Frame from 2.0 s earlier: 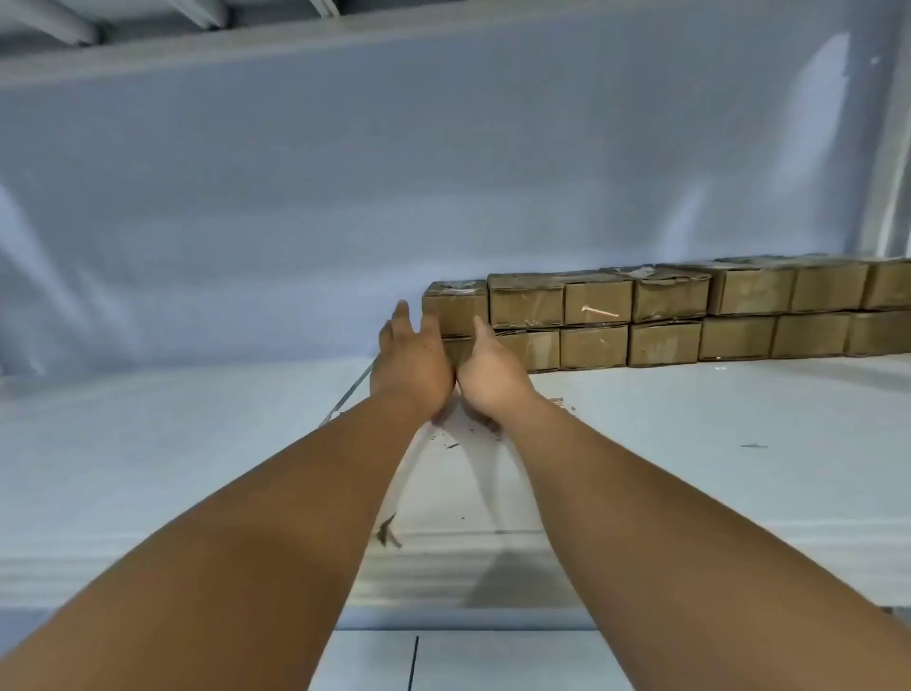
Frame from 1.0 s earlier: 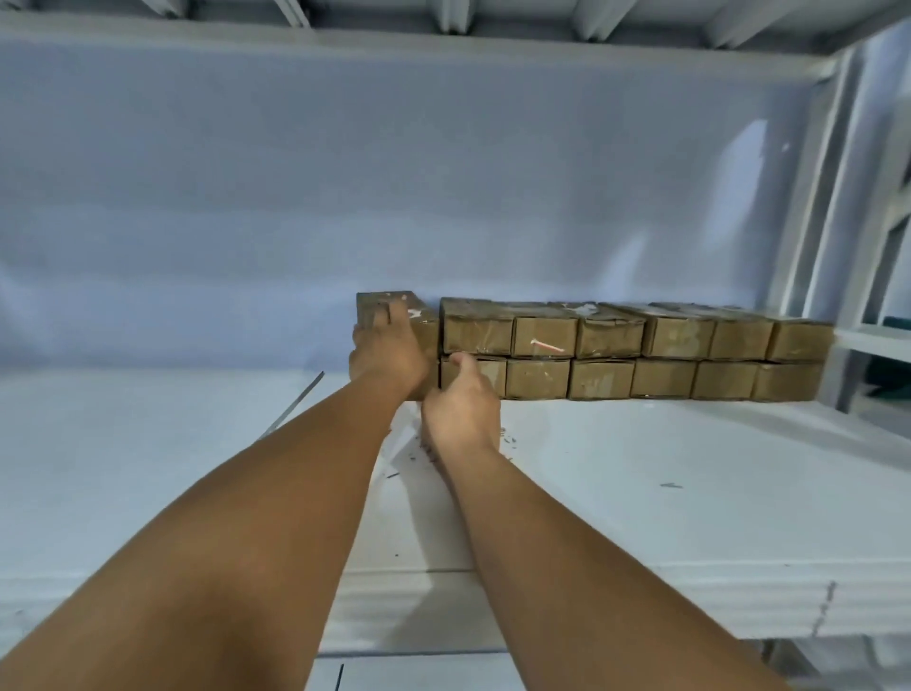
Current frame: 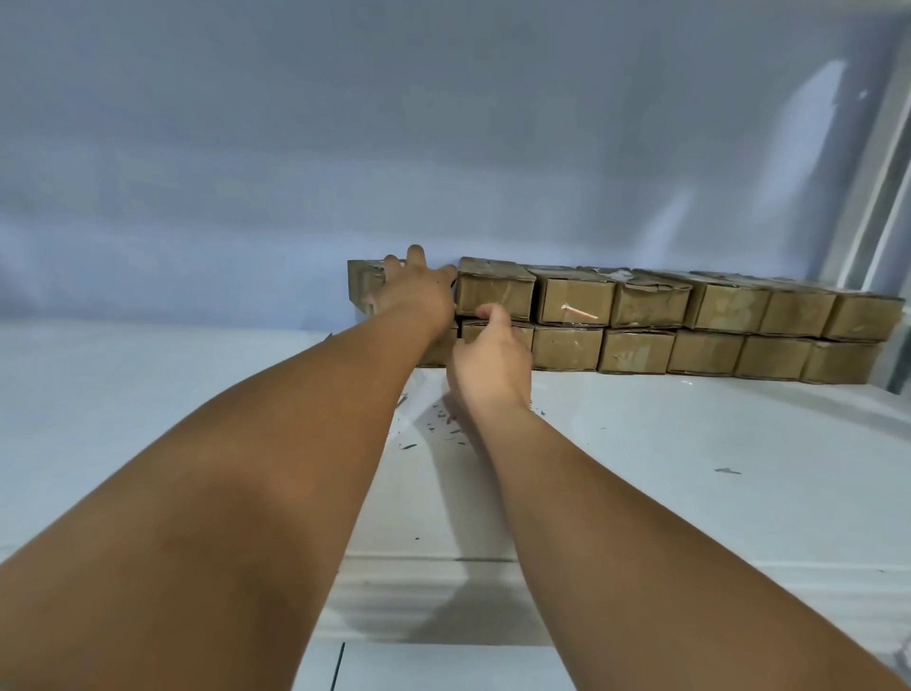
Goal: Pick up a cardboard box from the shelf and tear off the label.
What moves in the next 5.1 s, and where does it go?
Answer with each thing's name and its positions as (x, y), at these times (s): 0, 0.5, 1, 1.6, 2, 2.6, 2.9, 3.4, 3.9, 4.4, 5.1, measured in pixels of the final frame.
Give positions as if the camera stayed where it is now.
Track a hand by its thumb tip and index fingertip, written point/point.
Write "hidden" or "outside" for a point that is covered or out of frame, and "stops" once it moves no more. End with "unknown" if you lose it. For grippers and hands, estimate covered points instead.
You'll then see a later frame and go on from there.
small brown cardboard box: (382, 285) (382, 281) (415, 240) (721, 512) (600, 474) (581, 517) (595, 603) hidden hidden hidden hidden
white printed shipping label: hidden hidden hidden (253, 442) (340, 415) (384, 434) (368, 434) (549, 371) (594, 405) (550, 465) (636, 494)
left hand: (439, 302)/(443, 280) (436, 320)/(444, 297) (483, 305)/(490, 269) (401, 430)/(397, 349) (358, 434)/(294, 398) (315, 438)/(345, 416) (330, 422)/(326, 462) (431, 459)/(474, 369) (433, 329)/(444, 330) (444, 376)/(454, 382) (444, 377)/(454, 380)
right hand: (469, 340)/(478, 305) (469, 344)/(477, 308) (538, 283)/(486, 292) (620, 365)/(605, 399) (578, 373)/(587, 357) (584, 389)/(563, 374) (583, 386)/(566, 391) (630, 341)/(587, 358) (644, 374)/(635, 356) (539, 349)/(518, 352) (443, 379)/(453, 347)

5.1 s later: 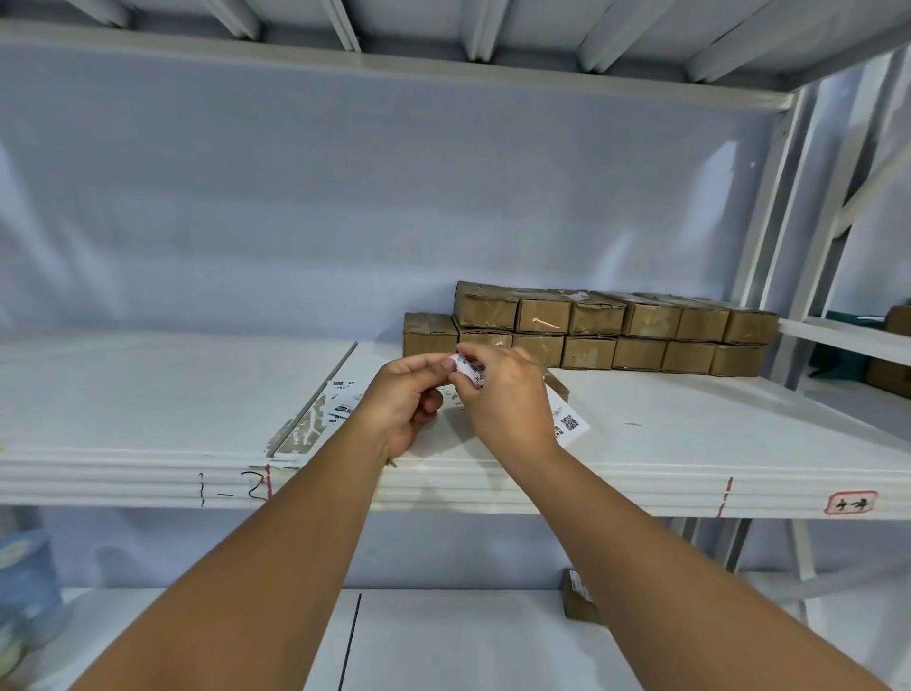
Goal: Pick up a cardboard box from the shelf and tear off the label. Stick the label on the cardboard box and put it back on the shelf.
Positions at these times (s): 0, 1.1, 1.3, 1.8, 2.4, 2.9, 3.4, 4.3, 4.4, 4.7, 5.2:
white printed shipping label: (555, 413) (562, 414) (563, 414) (563, 413) (563, 411) (565, 410) (568, 407) (505, 389) (506, 389) (512, 356) (573, 330)
blank white backing paper: hidden hidden hidden hidden hidden hidden hidden (463, 358) (460, 357) (447, 359) (384, 353)
left hand: (453, 362)/(459, 364) (450, 362)/(460, 363) (450, 364)/(461, 364) (455, 363)/(460, 365) (446, 354)/(454, 362) (448, 365)/(458, 368) (453, 371)/(457, 368) (443, 365)/(443, 366) (433, 367)/(432, 366) (407, 373)/(419, 368) (366, 375)/(369, 362)
right hand: (453, 362)/(458, 344) (457, 364)/(454, 352) (457, 369)/(454, 352) (457, 365)/(452, 353) (459, 366)/(450, 352) (459, 369)/(452, 355) (454, 362)/(451, 354) (503, 333)/(491, 323) (518, 330)/(513, 310) (563, 335)/(559, 316) (649, 314)/(637, 288)

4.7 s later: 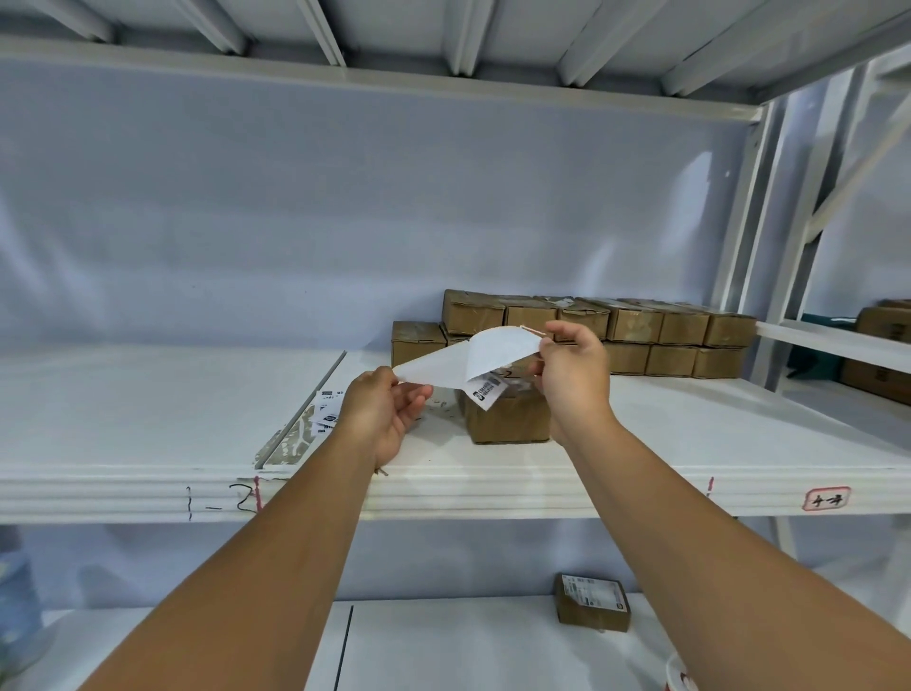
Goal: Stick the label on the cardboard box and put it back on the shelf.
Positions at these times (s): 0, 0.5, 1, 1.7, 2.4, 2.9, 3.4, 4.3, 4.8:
white printed shipping label: (498, 363) (554, 338) (554, 340) (504, 395) (511, 332) (511, 346) (515, 355) stops
blank white backing paper: (434, 368) (372, 362) (339, 381) (359, 393) stops
left hand: (396, 381)/(407, 377) (355, 385)/(357, 371) (375, 362)/(362, 369) (497, 367)/(502, 354) (491, 338)/(463, 300) (480, 336)/(479, 329) (492, 345)/(488, 326) (499, 371)/(501, 359) (500, 376)/(501, 366)
right hand: (547, 342)/(543, 323) (629, 320)/(617, 295) (622, 297)/(599, 292) (487, 300)/(489, 313) (544, 338)/(533, 332) (534, 348)/(526, 338) (537, 352)/(532, 342) (531, 358)/(527, 344) (527, 371)/(521, 346)

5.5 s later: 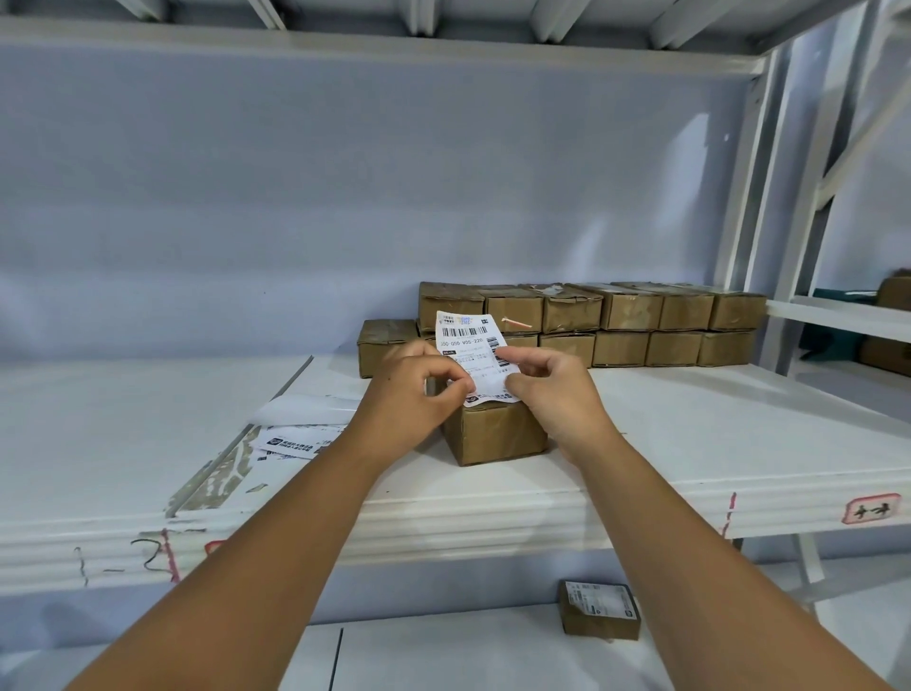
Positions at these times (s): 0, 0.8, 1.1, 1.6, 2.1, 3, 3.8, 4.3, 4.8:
white printed shipping label: (474, 358) (484, 374) (481, 378) (483, 377) (483, 381) (479, 377) (471, 373) (474, 377) (478, 378)
left hand: (469, 379)/(474, 385) (462, 376)/(469, 380) (461, 376)/(468, 383) (460, 377)/(471, 376) (475, 352)/(452, 347) (453, 331)/(461, 333) (447, 344)/(452, 341) (435, 349)/(460, 336) (499, 388)/(484, 349)
right hand: (508, 378)/(495, 346) (508, 377)/(494, 348) (507, 371)/(489, 366) (504, 371)/(491, 345) (477, 371)/(500, 324) (473, 364)/(507, 322) (481, 368)/(490, 338) (486, 368)/(476, 348) (530, 345)/(518, 343)

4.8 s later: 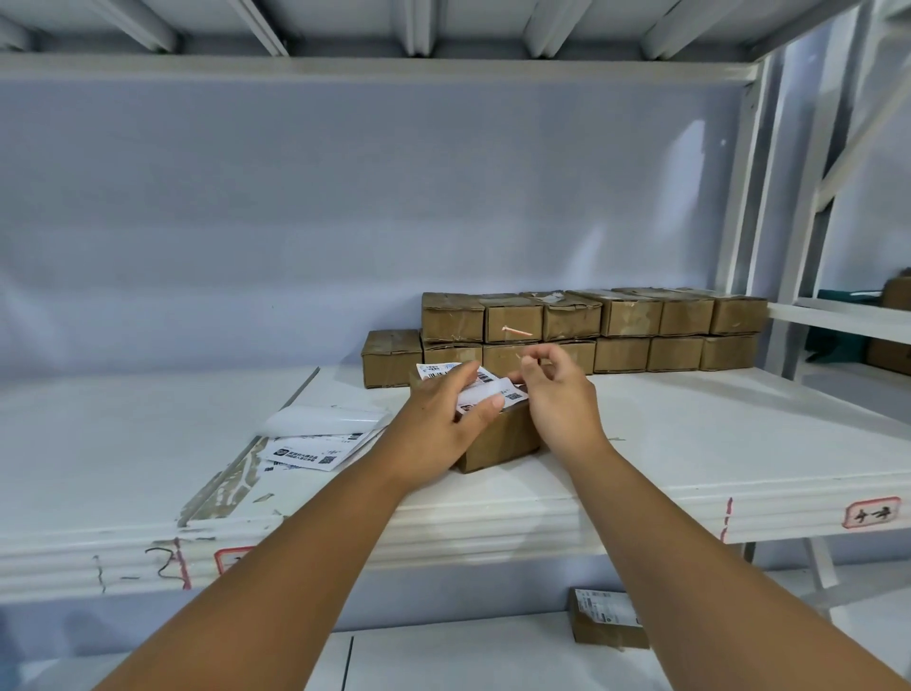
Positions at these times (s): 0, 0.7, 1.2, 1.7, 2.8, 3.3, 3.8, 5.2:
small brown cardboard box: (487, 425) (490, 428) (497, 429) (502, 425) (505, 424) (492, 418) (490, 430) (474, 419)
blank white backing paper: (319, 422) (319, 422) (319, 422) (319, 422) (319, 422) (319, 422) (319, 422) (408, 329)
left hand: (497, 397)/(483, 359) (509, 412)/(476, 341) (511, 412)/(479, 345) (517, 413)/(477, 340) (498, 404)/(521, 387) (476, 373)/(483, 393) (460, 388)/(468, 366) (379, 366)/(405, 306)
right hand: (528, 354)/(516, 352) (513, 393)/(483, 363) (515, 385)/(505, 385) (516, 372)/(503, 365) (523, 353)/(513, 363) (510, 381)/(481, 378) (507, 392)/(497, 389) (537, 331)/(523, 357)

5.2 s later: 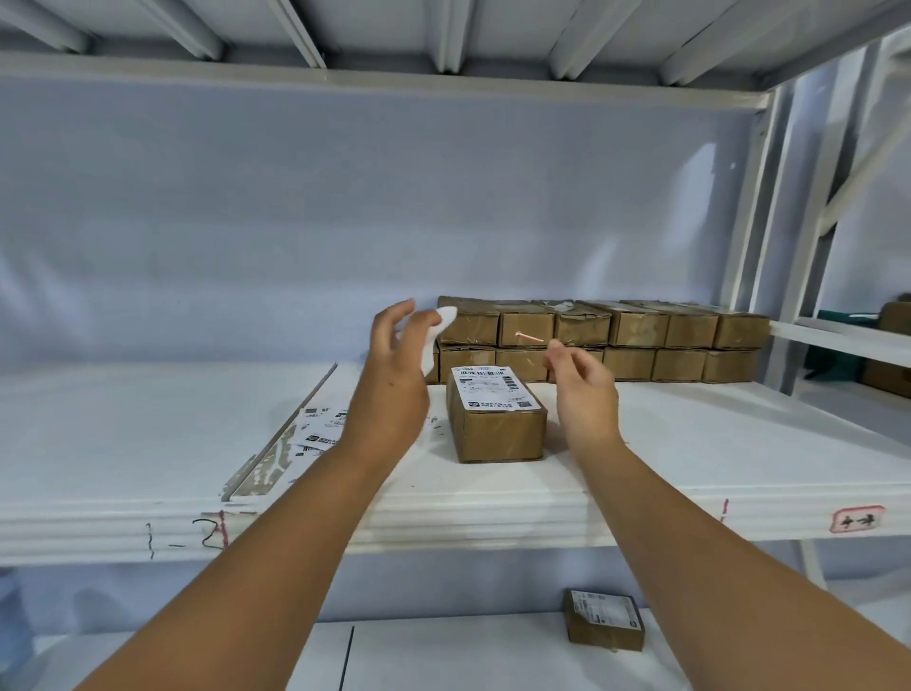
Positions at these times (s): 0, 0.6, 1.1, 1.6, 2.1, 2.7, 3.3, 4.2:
blank white backing paper: (436, 331) (590, 370) (696, 387) (652, 426) (639, 435) (637, 451) (649, 452) (637, 443)
left hand: (407, 364)/(433, 310) (549, 381)/(611, 302) (683, 388)/(676, 377) (643, 411)/(599, 370) (604, 412)/(632, 408) (620, 417)/(610, 419) (644, 428)/(644, 419) (584, 411)/(613, 385)
right hand: (552, 338)/(537, 362) (594, 362)/(602, 345) (728, 384)/(727, 365) (700, 438)/(654, 424) (697, 425)/(662, 400) (652, 434)/(639, 423) (682, 433)/(642, 424) (674, 404)/(650, 391)

